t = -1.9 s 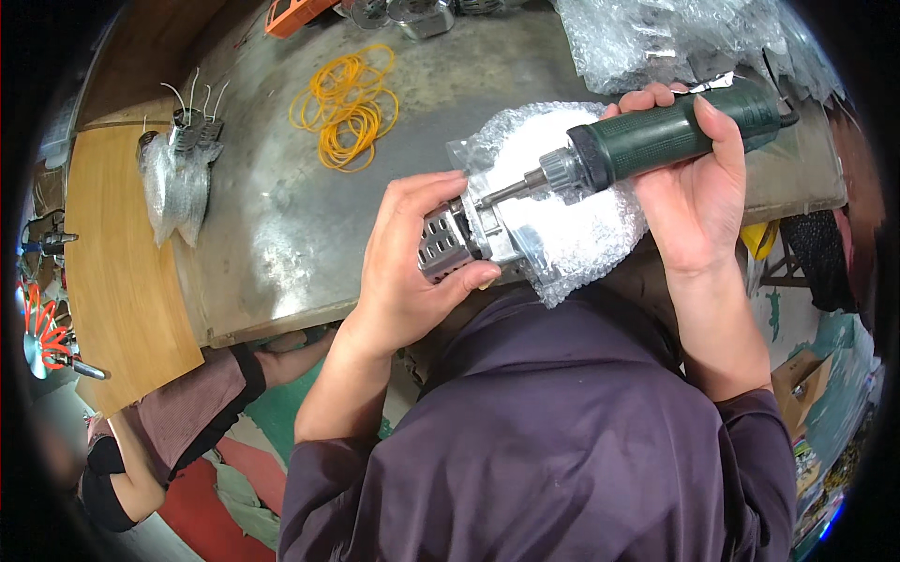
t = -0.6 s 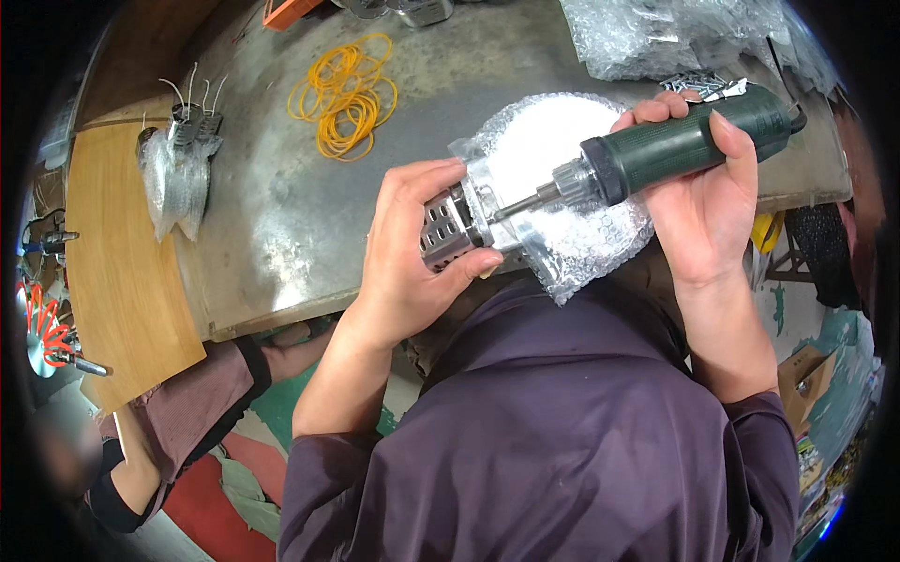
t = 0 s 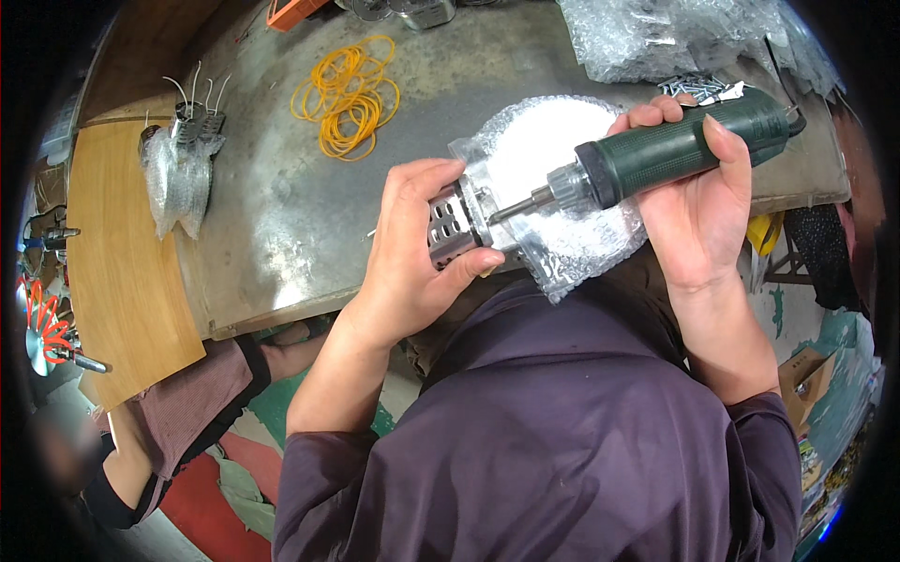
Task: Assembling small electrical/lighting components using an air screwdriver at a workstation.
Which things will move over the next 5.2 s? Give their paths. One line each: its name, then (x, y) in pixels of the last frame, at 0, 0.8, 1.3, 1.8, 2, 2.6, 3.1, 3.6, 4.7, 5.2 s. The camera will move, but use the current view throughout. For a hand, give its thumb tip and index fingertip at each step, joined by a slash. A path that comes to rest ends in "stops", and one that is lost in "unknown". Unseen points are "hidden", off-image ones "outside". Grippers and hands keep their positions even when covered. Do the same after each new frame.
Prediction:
green electric screwdriver: (668, 152) (656, 129) (655, 126) (758, 109) (719, 124) (668, 122) (639, 124) (635, 122) (636, 140) (651, 134)
bubble-wrapped heating plate with metal guard: (541, 197) (538, 196) (539, 194) (517, 103) (531, 167) (533, 194) (528, 196) (529, 198) (525, 198) (530, 192)
left hand: (502, 260)/(459, 164) (503, 260)/(451, 150) (502, 257)/(441, 143) (434, 171)/(480, 154) (443, 239)/(469, 234) (523, 289)/(520, 232) (516, 296)/(530, 264) (474, 258)/(422, 183) (473, 259)/(419, 183) (471, 251)/(422, 176)
right hand: (717, 128)/(687, 103) (712, 101)/(691, 90) (705, 96)/(672, 74) (833, 110)/(781, 49) (784, 104)/(740, 62) (729, 95)/(694, 72) (691, 90)/(662, 73) (689, 89)/(660, 81) (693, 107)/(662, 92) (706, 98)/(670, 74)

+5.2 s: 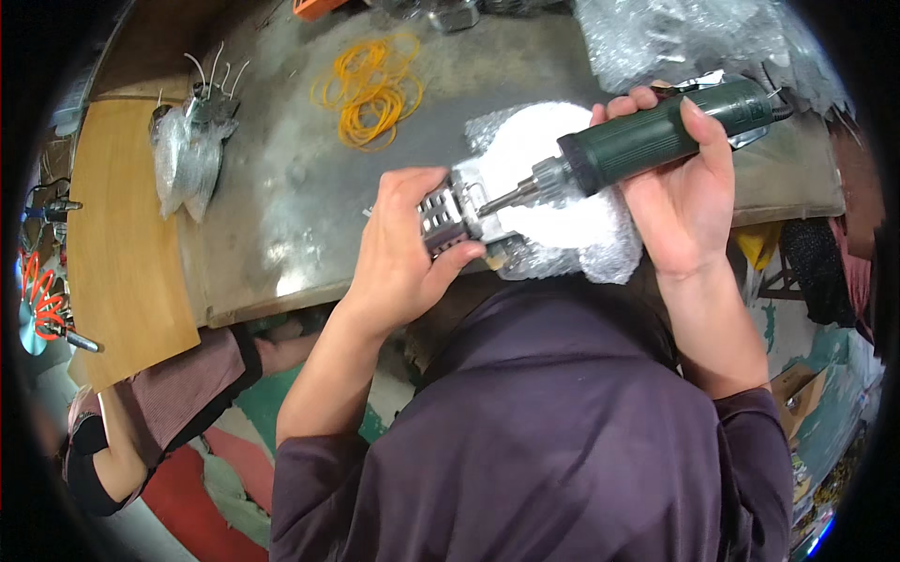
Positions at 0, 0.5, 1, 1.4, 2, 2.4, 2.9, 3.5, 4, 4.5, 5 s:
green electric screwdriver: (650, 139) (783, 146) (798, 154) stops
bubble-wrapped heating plate with metal guard: (534, 194) (528, 194) (667, 143) (670, 106) (464, 95) (537, 191) (538, 191) (484, 152) (435, 126) (417, 233) (424, 175)
yellow rubber band: hidden hidden hidden hidden hidden hidden (353, 81) (369, 8) (391, 33) (431, 86) (330, 213)
left hand: (476, 249)/(435, 173) (445, 242)/(402, 179) (632, 180)/outside (611, 121)/(575, 52) (436, 140)/(376, 59) (528, 237)/(441, 125) (525, 232)/(458, 126) (513, 190)/(416, 88) (434, 163)/(386, 36) (425, 22)/(458, 85) (266, 176)/(268, 133)
right hand: (699, 110)/(667, 88) (799, 176)/(799, 134) (612, 208)/(635, 25) (714, 72)/outside (564, 137)/(573, 90) (629, 152)/(606, 122) (361, 86)/(364, 71) outside/(381, 1) (508, 174)/(481, 19) (511, 223)/(426, 131) (515, 168)/(475, 84)

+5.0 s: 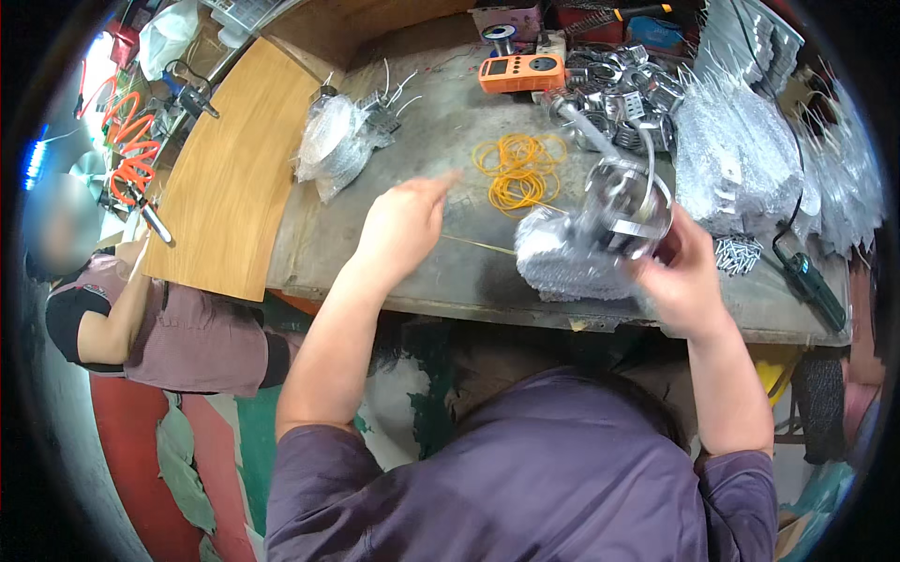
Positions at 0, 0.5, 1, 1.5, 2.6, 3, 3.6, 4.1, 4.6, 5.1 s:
bubble-wrapped heating plate with metal guard: (588, 242) (596, 223) (615, 192) (583, 220) (355, 137) (351, 129) stops
bubble-wrapped heating plate with white wires: hidden hidden hidden hidden hidden hidden (792, 167) (839, 152) (634, 228) (647, 234)
yellow rubber band: (478, 243) (450, 207) (557, 224) hidden hidden hidden hidden hidden hidden hidden
left hand: (443, 191)/(458, 161) (497, 220)/(464, 104) (583, 239)/(613, 174) (587, 256)/(579, 182) (369, 101)/(351, 85) (391, 147)/(375, 117) (528, 269)/(538, 243) (551, 285)/(563, 252) (607, 256)/(608, 201) (609, 249)/(613, 215)
right hand: (629, 261)/(623, 199) (624, 238)/(623, 177) (611, 275)/(620, 264) (678, 223)/(671, 218) (654, 288)/(656, 274) (805, 209)/(801, 204) (790, 138)/(794, 136) unknown

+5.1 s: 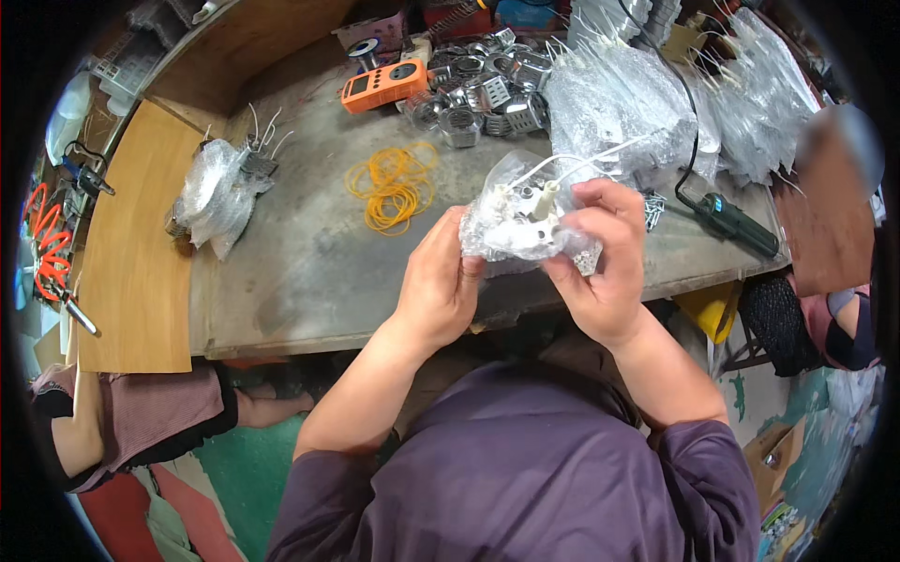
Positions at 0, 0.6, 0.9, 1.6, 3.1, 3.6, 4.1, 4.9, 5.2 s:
bubble-wrapped heating plate with white wires: (523, 222) (536, 238) (535, 234) (525, 238) (528, 243) (512, 246) (543, 272) (507, 310) (507, 310)
perforated metal guard: hidden hidden hidden hidden hidden hidden hidden (431, 255) (379, 258)
left hand: (486, 247)/(485, 210) (474, 234)/(488, 218) (492, 259)/(492, 231) (483, 257)/(477, 240) (516, 259)/(493, 236) (502, 265)/(476, 233) (496, 317)/(482, 239) (460, 300)/(396, 197) (419, 292)/(357, 221)
right hand: (547, 248)/(571, 224) (573, 258)/(584, 259) (583, 255)/(593, 242) (585, 227)/(587, 227) (584, 224)/(581, 229) (538, 239)/(541, 202) (524, 209)/(511, 195) (443, 265)/(433, 272) (448, 262)/(447, 231)

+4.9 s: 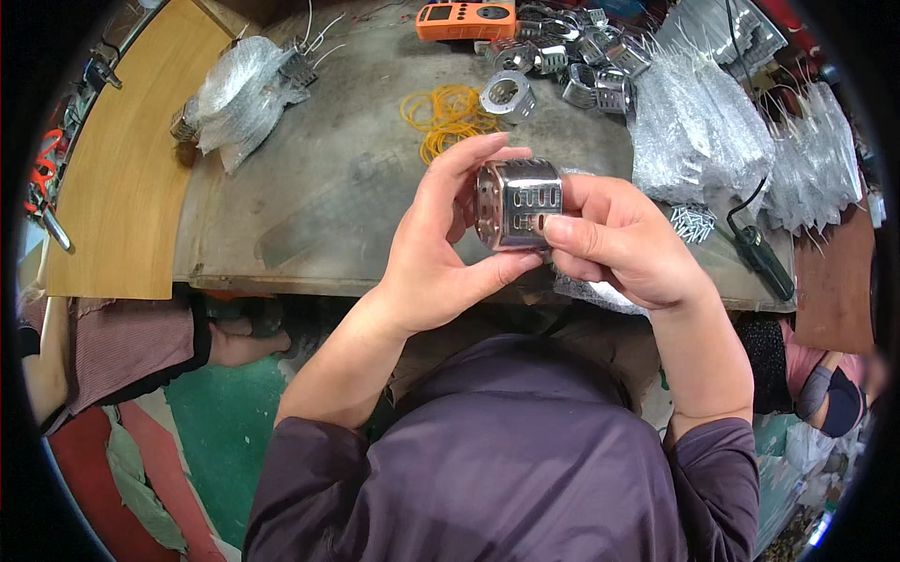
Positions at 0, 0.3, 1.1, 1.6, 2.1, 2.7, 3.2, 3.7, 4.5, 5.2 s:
bubble-wrapped heating plate with white wires: (598, 288) (598, 288) (612, 228) (618, 235) (595, 240) (608, 238) (580, 249) (608, 256) (597, 250) (610, 257)
perforated metal guard: (517, 205) (449, 195) (425, 220) (444, 230) (408, 230) (464, 242) (491, 243) (502, 248) stops
small silver screws: hidden hidden hidden hidden hidden hidden hidden hidden (669, 227) (558, 229)
left hand: (532, 262)/(489, 131) (487, 243)/(432, 147) (435, 248)/(418, 190) (450, 259)/(430, 202) (386, 259)/(402, 225) (413, 233)/(429, 235) (481, 281)/(505, 202) (499, 293)/(533, 217) (583, 343)/(608, 297) (527, 281)/(549, 203)
right hand: (545, 219)/(514, 225) (532, 217)/(530, 185) (504, 237)/(497, 219) (489, 248)/(492, 245) (451, 245)/(458, 250) (481, 271)/(468, 202) (579, 306)/(585, 231) (677, 251)/(682, 231) (672, 235)/(665, 212) (571, 245)/(580, 236)

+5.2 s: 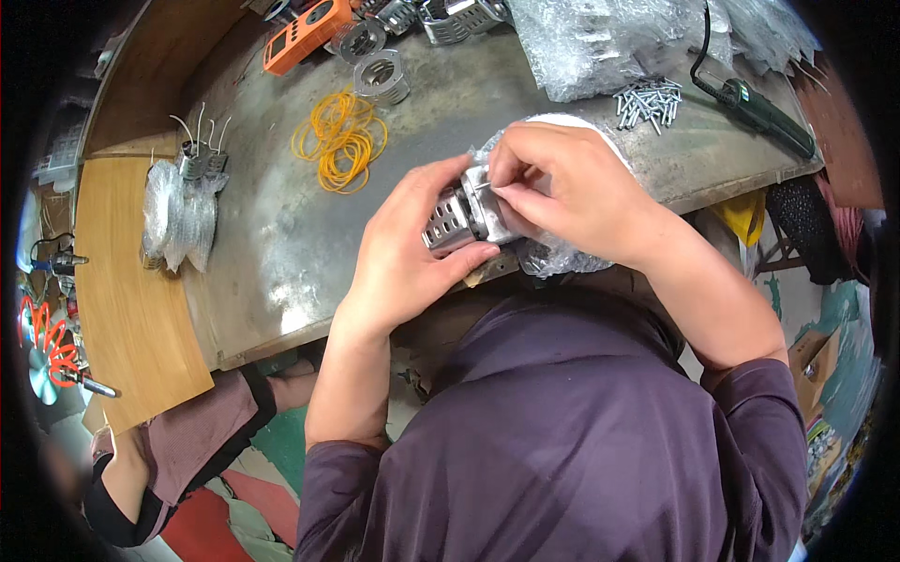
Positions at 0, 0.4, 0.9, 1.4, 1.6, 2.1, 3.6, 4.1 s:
bubble-wrapped heating plate with white wires: (551, 197) (551, 197) (551, 197) (551, 197) (564, 192) (563, 189) (571, 180) (550, 195)
small silver screws: (485, 185) (475, 193) (477, 180) (487, 173) (433, 174) (431, 175) hidden hidden
left hand: (488, 251)/(465, 161) (491, 254)/(453, 153) (493, 254)/(453, 157) (435, 184)/(431, 180) (420, 179)/(432, 178) (421, 181)/(431, 182) (490, 248)/(467, 174) (478, 251)/(452, 180)
right hand: (510, 195)/(514, 182) (495, 193)/(499, 178) (491, 183)/(498, 174) (507, 178)/(496, 155) (506, 189)/(480, 159) (492, 193)/(464, 152) (501, 221)/(462, 179) (771, 140)/(769, 98)

